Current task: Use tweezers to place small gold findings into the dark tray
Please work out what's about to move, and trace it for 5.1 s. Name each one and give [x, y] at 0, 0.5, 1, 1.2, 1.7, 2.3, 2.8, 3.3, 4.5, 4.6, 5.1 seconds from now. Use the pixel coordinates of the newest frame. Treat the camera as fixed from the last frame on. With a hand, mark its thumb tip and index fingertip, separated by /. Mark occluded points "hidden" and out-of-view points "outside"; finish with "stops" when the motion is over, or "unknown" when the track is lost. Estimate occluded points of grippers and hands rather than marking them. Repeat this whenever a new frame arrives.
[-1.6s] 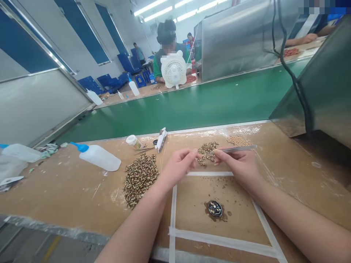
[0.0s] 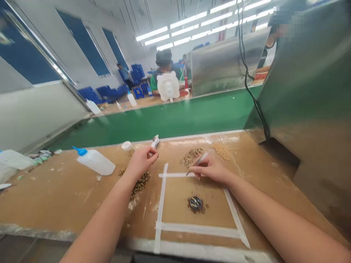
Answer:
metal tweezers: [198, 163] [199, 176] [199, 179] [199, 178] [206, 150] [209, 147] [196, 172] [196, 175] [193, 175] stops
small gold finding: hidden hidden [188, 150] [192, 157] [190, 156] [188, 154] [183, 152] [184, 153] [187, 153] stops
left hand: [156, 154]/[156, 156] [166, 162]/[167, 162] [189, 152]/[189, 150] [194, 158]/[191, 152] [190, 155]/[191, 153] [189, 154]/[189, 152] [185, 152]/[183, 152] [185, 153]/[183, 152] [188, 154]/[187, 153] stops
right hand: [189, 170]/[194, 175] [195, 193]/[196, 194] [195, 195]/[196, 197] [195, 196]/[195, 197] [198, 153]/[202, 160] [197, 148]/[199, 157] [190, 182]/[194, 185] [190, 186]/[195, 190] [188, 186]/[201, 189] stops

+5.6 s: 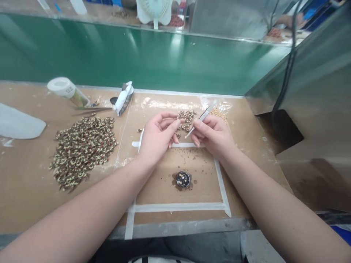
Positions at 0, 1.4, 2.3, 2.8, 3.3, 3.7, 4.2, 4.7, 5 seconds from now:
metal tweezers: [200, 121] [211, 110] [218, 105] [216, 107] [217, 107] [193, 141] [187, 152] stops
small gold finding: [180, 121] [188, 130] [178, 116] [188, 126] [187, 126] [183, 122] stops
left hand: [183, 120]/[179, 117] [190, 129]/[180, 123] [183, 118]/[174, 107] [193, 128]/[186, 125] [190, 126]/[185, 126] [187, 125]/[179, 121] stops
right hand: [193, 122]/[198, 134] [198, 110]/[198, 121] [203, 105]/[203, 119] [205, 106]/[202, 120] [214, 103]/[207, 116] [185, 161]/[195, 160] [181, 175]/[201, 169] [180, 174]/[202, 168] [181, 173]/[204, 166]

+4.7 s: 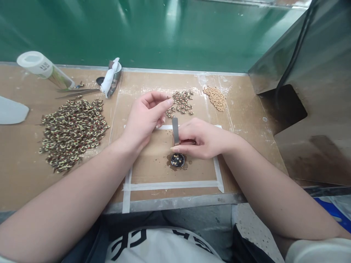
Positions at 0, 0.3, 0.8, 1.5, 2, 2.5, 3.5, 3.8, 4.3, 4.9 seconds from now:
metal tweezers: [175, 134] [177, 132] [216, 84] [212, 79] [209, 80] [210, 81] [211, 79] [208, 80] stops
small gold finding: [173, 100] [174, 101] [181, 105] [184, 113] [184, 114] [183, 114] [186, 113] hidden hidden hidden
left hand: [175, 102]/[169, 101] [176, 104]/[171, 100] [184, 106]/[178, 103] [187, 114]/[179, 106] [185, 115]/[177, 106] [185, 114]/[174, 105] [187, 113]/[175, 103] [176, 94]/[172, 99] [174, 109]/[172, 105] [119, 82]/[118, 82]
right hand: [171, 154]/[194, 148] [171, 153]/[196, 146] [212, 73]/[209, 95] [197, 82]/[203, 105] [193, 87]/[198, 105] [191, 86]/[198, 106] [194, 85]/[202, 109] [192, 84]/[203, 108] [190, 87]/[199, 107] [190, 88]/[196, 107]

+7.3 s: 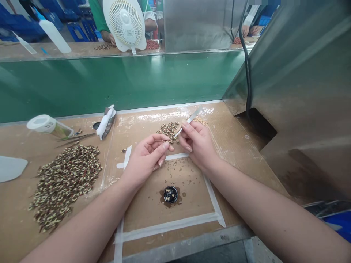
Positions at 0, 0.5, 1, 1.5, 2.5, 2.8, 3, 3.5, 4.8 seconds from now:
metal tweezers: [188, 122] [187, 123] [190, 121] [187, 123] [188, 125] [188, 126] [188, 125] [191, 124] [173, 161]
small gold finding: [169, 142] [166, 140] [166, 140] [168, 141] [166, 141] [166, 140] [165, 140] [164, 137] [160, 136]
left hand: [170, 143]/[169, 140] [167, 140]/[168, 138] [168, 140]/[166, 139] [170, 141]/[161, 137] [167, 139]/[155, 141] [167, 139]/[153, 142] [167, 139]/[155, 142] [164, 137]/[155, 136] [160, 138]/[158, 137]
right hand: [181, 120]/[188, 136] [184, 117]/[185, 131] [183, 118]/[188, 136] [174, 124]/[182, 140] [172, 127]/[176, 142] [172, 127]/[178, 144] [172, 127]/[176, 143] [175, 125]/[177, 140] [170, 186]/[185, 180]

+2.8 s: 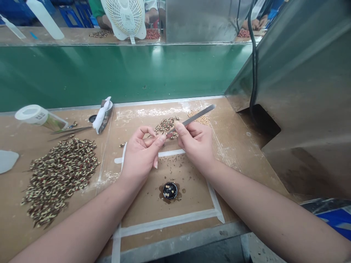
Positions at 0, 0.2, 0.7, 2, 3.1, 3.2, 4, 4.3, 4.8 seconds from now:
metal tweezers: [191, 120] [191, 120] [194, 118] [173, 156] [192, 122] [195, 122] [198, 122] [194, 119] [190, 121]
small gold finding: [166, 135] [166, 135] [164, 132] [160, 130] [164, 136] stops
left hand: [168, 133]/[153, 137] [168, 134]/[155, 137] [165, 131]/[155, 130] [160, 133]/[158, 131] [160, 134]/[163, 138] [162, 134]/[165, 139] [167, 134]/[165, 142] stops
right hand: [174, 121]/[179, 140] [174, 121]/[177, 138] [177, 119]/[178, 135] [170, 182]/[186, 177] [172, 133]/[171, 134] [173, 132]/[171, 133] [172, 131]/[169, 132] [170, 132]/[169, 135] [168, 132]/[168, 135]

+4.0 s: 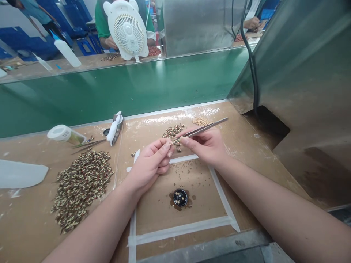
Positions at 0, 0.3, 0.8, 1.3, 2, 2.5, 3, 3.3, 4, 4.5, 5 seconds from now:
metal tweezers: [201, 129] [197, 127] [194, 129] [196, 124] [234, 112] [227, 144] [224, 140] [195, 134] [198, 128] [197, 129] [201, 139]
small gold finding: [172, 142] [174, 144] [174, 144] [169, 141] [173, 146] [169, 139] [169, 143] [171, 142] [178, 146] [176, 147] hidden
left hand: [174, 142]/[172, 150] [175, 145]/[173, 151] [174, 144]/[174, 148] [171, 141]/[171, 142] [172, 143]/[177, 148] [166, 140]/[173, 140] [170, 143]/[173, 144] [168, 142]/[174, 149] [179, 145]/[175, 156] [180, 146]/[175, 157] [173, 144]/[167, 155]
right hand: [178, 140]/[176, 141] [176, 140]/[175, 143] [175, 141]/[174, 143] [176, 137]/[178, 138] [217, 110]/[214, 116] [214, 144]/[216, 147] [208, 139]/[208, 145] [180, 133]/[181, 141] [190, 124]/[186, 137] [190, 126]/[185, 138] [187, 145]/[186, 157]

